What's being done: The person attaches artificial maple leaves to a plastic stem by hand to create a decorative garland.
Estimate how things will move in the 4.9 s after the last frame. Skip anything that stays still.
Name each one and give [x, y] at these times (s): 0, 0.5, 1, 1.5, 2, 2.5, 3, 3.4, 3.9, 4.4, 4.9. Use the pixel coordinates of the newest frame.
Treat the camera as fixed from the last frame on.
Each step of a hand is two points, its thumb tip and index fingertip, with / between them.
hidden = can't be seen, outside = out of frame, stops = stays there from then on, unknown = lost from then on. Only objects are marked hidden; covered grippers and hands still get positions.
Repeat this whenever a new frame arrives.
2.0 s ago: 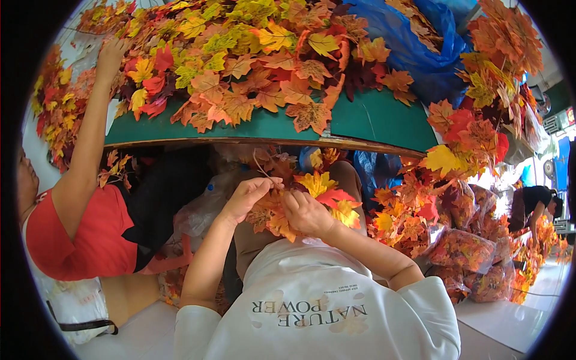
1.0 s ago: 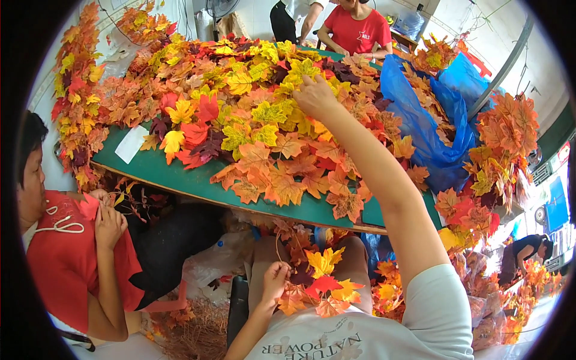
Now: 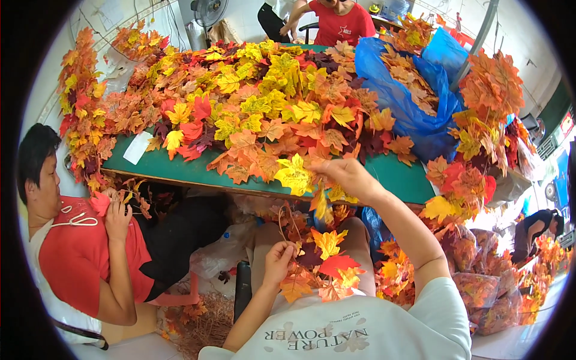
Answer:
yellow speckled leaf sprig: [306, 178] [315, 134] [330, 115] [359, 128] [292, 236] [290, 236] [317, 227] [317, 227] [317, 232] stops
yellow speckled leaf sprig: [326, 198] [314, 142] [324, 162] [323, 172] stops
left hand: [291, 245]/[295, 246] [297, 248]/[302, 250] [293, 245]/[297, 246] [303, 250]/[305, 242] [299, 251]/[291, 236] [299, 251]/[292, 239] [298, 249]/[300, 239] [316, 245]/[310, 239] [318, 247]/[314, 239] [316, 246]/[311, 236] [313, 247]/[307, 236]
right hand: [326, 166]/[312, 167] [333, 150]/[330, 148] [341, 125]/[339, 119] [354, 134]/[355, 132] [309, 237]/[304, 237] [309, 239]/[304, 239] [341, 224]/[335, 223] [331, 234]/[323, 234] [327, 236]/[323, 236] [322, 241]/[322, 236] [318, 244]/[319, 238]

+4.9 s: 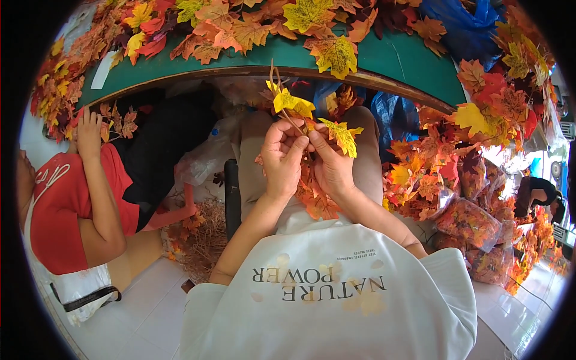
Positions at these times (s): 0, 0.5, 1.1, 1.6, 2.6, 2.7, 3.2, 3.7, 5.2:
maple leaf garland on brown plastic stem: [309, 175] [315, 172] [311, 175] [313, 159] [316, 154] [317, 154] [316, 155] [317, 159] [320, 176]
yellow speckled leaf sprig: [315, 119] [303, 129] [304, 126] [304, 123] [294, 140] [294, 140] [298, 141] [300, 147] [318, 176]
plain yellow-orange leaf sprig: hidden hidden outside outside outside [320, 4] [323, 8] stops
orange veined leaf sprig: hidden hidden hidden hidden hidden hidden outside outside [312, 94]
left hand: [308, 138]/[299, 122] [301, 146]/[297, 131] [285, 129]/[284, 119] [255, 127]/[252, 116] [263, 125]/[262, 121] [262, 126]/[261, 122] [272, 127]/[269, 122] [277, 132]/[277, 124] [312, 133]/[304, 112]
right hand: [315, 133]/[317, 126] [326, 135]/[327, 117] [301, 143]/[286, 126] [323, 105]/[329, 97] outside outside outside outside [319, 114]/[310, 118]

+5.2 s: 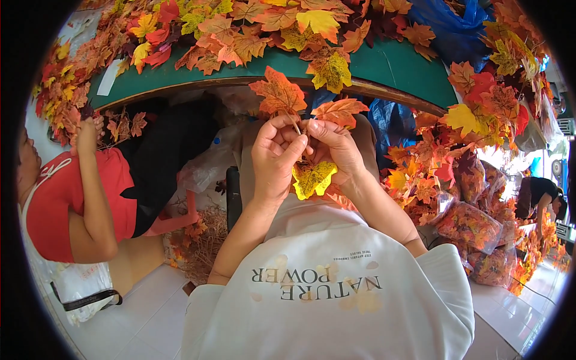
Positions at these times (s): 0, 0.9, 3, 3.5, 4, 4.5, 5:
maple leaf garland on brown plastic stem: [315, 178] [311, 169] [317, 157] [316, 160] [322, 154] [313, 170] [316, 172]
orange veined leaf sprig: [306, 102] [305, 98] [298, 171] [300, 175] [323, 148] [314, 179] [318, 177]
golden orange leaf sprig: hidden hidden outside [404, 9] [324, 73] [306, 104] [305, 109]
left hand: [306, 138]/[299, 119] [300, 130]/[294, 115] [286, 144]/[292, 141] [288, 147]/[296, 145] [312, 136]/[310, 124] [304, 138]/[294, 118] [309, 136]/[294, 115]
right hand: [313, 120]/[305, 124] [307, 120]/[300, 124] [405, 19]/[401, 11] [417, 14]/[418, 12] [325, 71]/[331, 77] [323, 113]/[318, 116] [321, 121]/[316, 127]

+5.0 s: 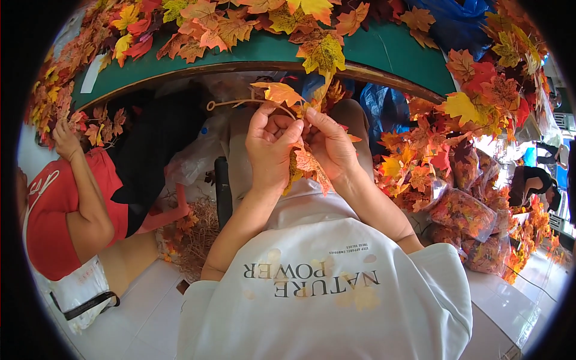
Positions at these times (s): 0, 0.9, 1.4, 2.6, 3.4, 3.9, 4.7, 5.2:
maple leaf garland on brown plastic stem: [308, 162] [301, 152] [297, 141] [301, 137] [299, 144] [294, 171] stops
orange veined leaf sprig: [311, 167] [303, 160] [295, 165] hidden hidden hidden hidden hidden
golden orange leaf sprig: [295, 94] [294, 103] [292, 108] [314, 134] [314, 134] [308, 170] [309, 170] [302, 174]
red-orange leaf sprig: hidden hidden hidden outside outside [274, 91] [278, 93] [289, 95]
left hand: [301, 124]/[284, 101] [296, 124]/[288, 110] [277, 123]/[278, 113] [262, 136]/[264, 125] [267, 138]/[262, 124] [276, 134]/[262, 114] [281, 132]/[270, 113] [281, 130]/[274, 112]
right hand: [313, 108]/[308, 114] [308, 121]/[310, 124] [296, 137]/[300, 130] outside outside [285, 109]/[278, 116] [287, 111]/[281, 122] [290, 118]/[287, 124]

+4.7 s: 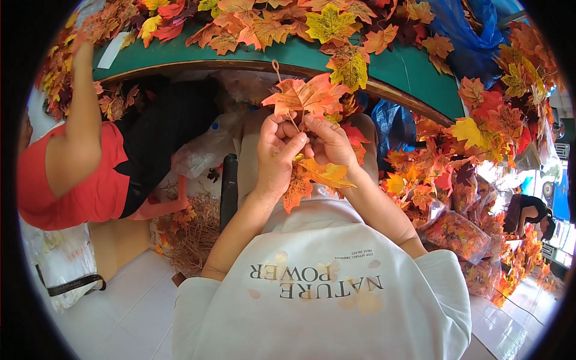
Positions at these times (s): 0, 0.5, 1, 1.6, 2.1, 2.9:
maple leaf garland on brown plastic stem: [313, 173] [312, 172] [328, 166] [530, 182] [523, 299] [557, 142]
red-orange leaf sprig: [306, 97] [316, 101] [338, 125] hidden hidden hidden
left hand: [305, 135]/[296, 115] [305, 133]/[300, 115] [320, 142]/[316, 125] [523, 243]/[545, 223] unknown
right hand: [311, 116]/[304, 126] [314, 123]/[310, 129] [331, 152]/[331, 144] [570, 210]/[566, 196] unknown

